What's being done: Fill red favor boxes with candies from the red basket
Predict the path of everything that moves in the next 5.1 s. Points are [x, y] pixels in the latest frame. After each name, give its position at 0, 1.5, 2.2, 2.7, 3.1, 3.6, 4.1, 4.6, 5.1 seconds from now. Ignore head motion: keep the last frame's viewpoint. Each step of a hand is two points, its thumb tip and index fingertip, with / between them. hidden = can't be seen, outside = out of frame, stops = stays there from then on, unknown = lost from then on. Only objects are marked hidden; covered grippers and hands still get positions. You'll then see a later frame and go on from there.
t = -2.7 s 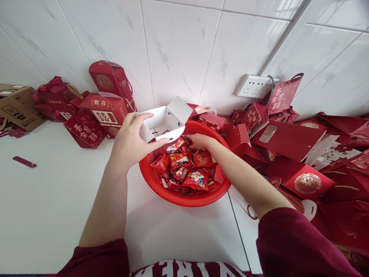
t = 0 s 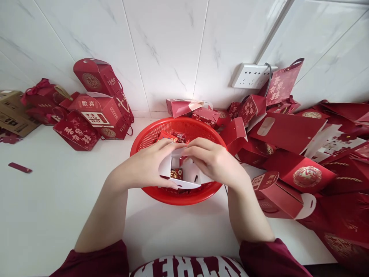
red favor box with gold emblem and cord handle: [182, 169] [174, 167] [149, 139] [147, 141] [157, 149] [164, 156] [167, 159] [173, 168] [182, 170]
dark red candy packet with gold print: [178, 155] [171, 164] hidden hidden hidden [162, 157] [165, 160] [170, 168] [178, 173]
orange-red candy packet: hidden hidden hidden hidden [195, 155] [199, 176] [206, 156] [191, 161] [182, 160]
left hand: [181, 186]/[185, 144] [176, 181]/[180, 144] [151, 144]/[135, 120] [148, 147]/[133, 120] [154, 158]/[146, 126] [160, 169]/[158, 134] [162, 171]/[160, 137] [167, 188]/[176, 143] [182, 186]/[190, 144]
right hand: [193, 155]/[181, 157] [179, 168]/[176, 174] [189, 143]/[186, 141] [188, 150]/[190, 149] [198, 163]/[192, 155] [215, 173]/[203, 187] [215, 158]/[203, 164] [205, 159]/[193, 159] [194, 164]/[190, 166]

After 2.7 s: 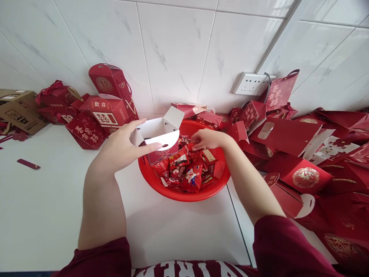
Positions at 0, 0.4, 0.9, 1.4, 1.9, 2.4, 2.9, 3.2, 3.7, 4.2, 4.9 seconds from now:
red favor box with gold emblem and cord handle: [158, 138] [167, 146] [174, 153] [175, 156] [182, 164] [190, 166] [191, 164] [198, 157] [199, 156] [199, 156] [186, 140]
dark red candy packet with gold print: hidden hidden [171, 154] [174, 157] [179, 164] [186, 169] [186, 170] hidden hidden hidden hidden
orange-red candy packet: hidden [204, 151] [210, 167] [216, 150] [201, 155] [189, 158] [188, 158] [194, 152] hidden hidden hidden
left hand: [160, 143]/[145, 120] [166, 154]/[157, 125] [170, 163]/[168, 133] [172, 166]/[169, 135] [177, 181]/[185, 141] [190, 181]/[197, 143] [187, 180]/[195, 142] [197, 174]/[202, 138] [199, 174]/[204, 139] [200, 175]/[204, 138] [184, 149]/[177, 116]
right hand: [193, 150]/[194, 149] [207, 158]/[201, 151] [224, 164]/[214, 176] [223, 153]/[214, 156] [213, 154]/[204, 153] [200, 162]/[196, 164] [204, 155]/[193, 153] [202, 163]/[198, 170] [199, 163]/[190, 166] [199, 160]/[187, 164] [204, 160]/[209, 113]

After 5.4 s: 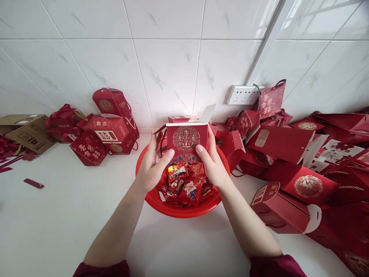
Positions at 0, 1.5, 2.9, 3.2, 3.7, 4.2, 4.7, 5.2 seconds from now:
red favor box with gold emblem and cord handle: [184, 142] [184, 150] [191, 169] [191, 166] [152, 171] [119, 174] [113, 174] [116, 171]
left hand: [173, 149]/[161, 125] [179, 166]/[170, 131] [186, 173]/[189, 155] [188, 178]/[192, 159] unknown
right hand: [198, 145]/[209, 122] [192, 163]/[196, 128] [198, 164]/[191, 163] [200, 158]/[195, 158] [220, 150]/[215, 148] [221, 152]/[217, 151] [220, 154]/[216, 153] [216, 155]/[212, 154]

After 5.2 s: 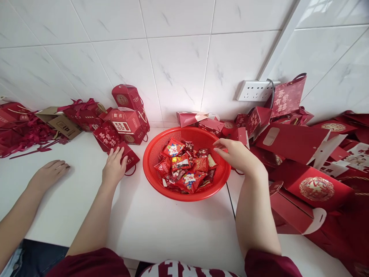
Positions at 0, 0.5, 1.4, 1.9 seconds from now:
red favor box with gold emblem and cord handle: [127, 156] [126, 144] [128, 143] [127, 140]
left hand: [126, 156]/[123, 148] [131, 143]/[124, 137] [132, 140]/[124, 135] [147, 136]/[141, 126]
right hand: [216, 148]/[213, 148] [213, 149]/[210, 148] [212, 149]/[209, 148] [250, 138]/[243, 136]

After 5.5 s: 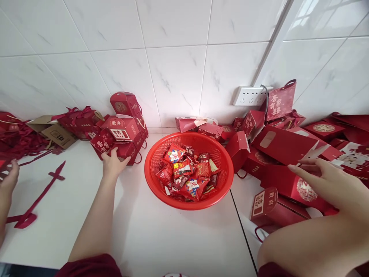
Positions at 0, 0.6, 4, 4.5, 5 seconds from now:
red favor box with gold emblem and cord handle: [122, 152] [96, 107] [114, 111] stops
red favor box with round gold emblem: [294, 187] [294, 187] [237, 129] [202, 142] [193, 143]
left hand: [132, 156]/[117, 148] [106, 114]/[80, 102] outside unknown
right hand: [289, 164]/[299, 165] [292, 162]/[301, 165] [261, 133]/[249, 117] [226, 130]/[204, 132] unknown

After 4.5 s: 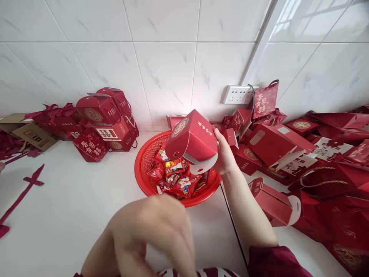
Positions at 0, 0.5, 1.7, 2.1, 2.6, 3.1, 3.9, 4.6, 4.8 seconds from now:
red favor box with round gold emblem: [193, 141] [185, 141] [184, 149] [181, 155] [186, 154] [185, 157] [175, 153] [182, 151] [182, 156]

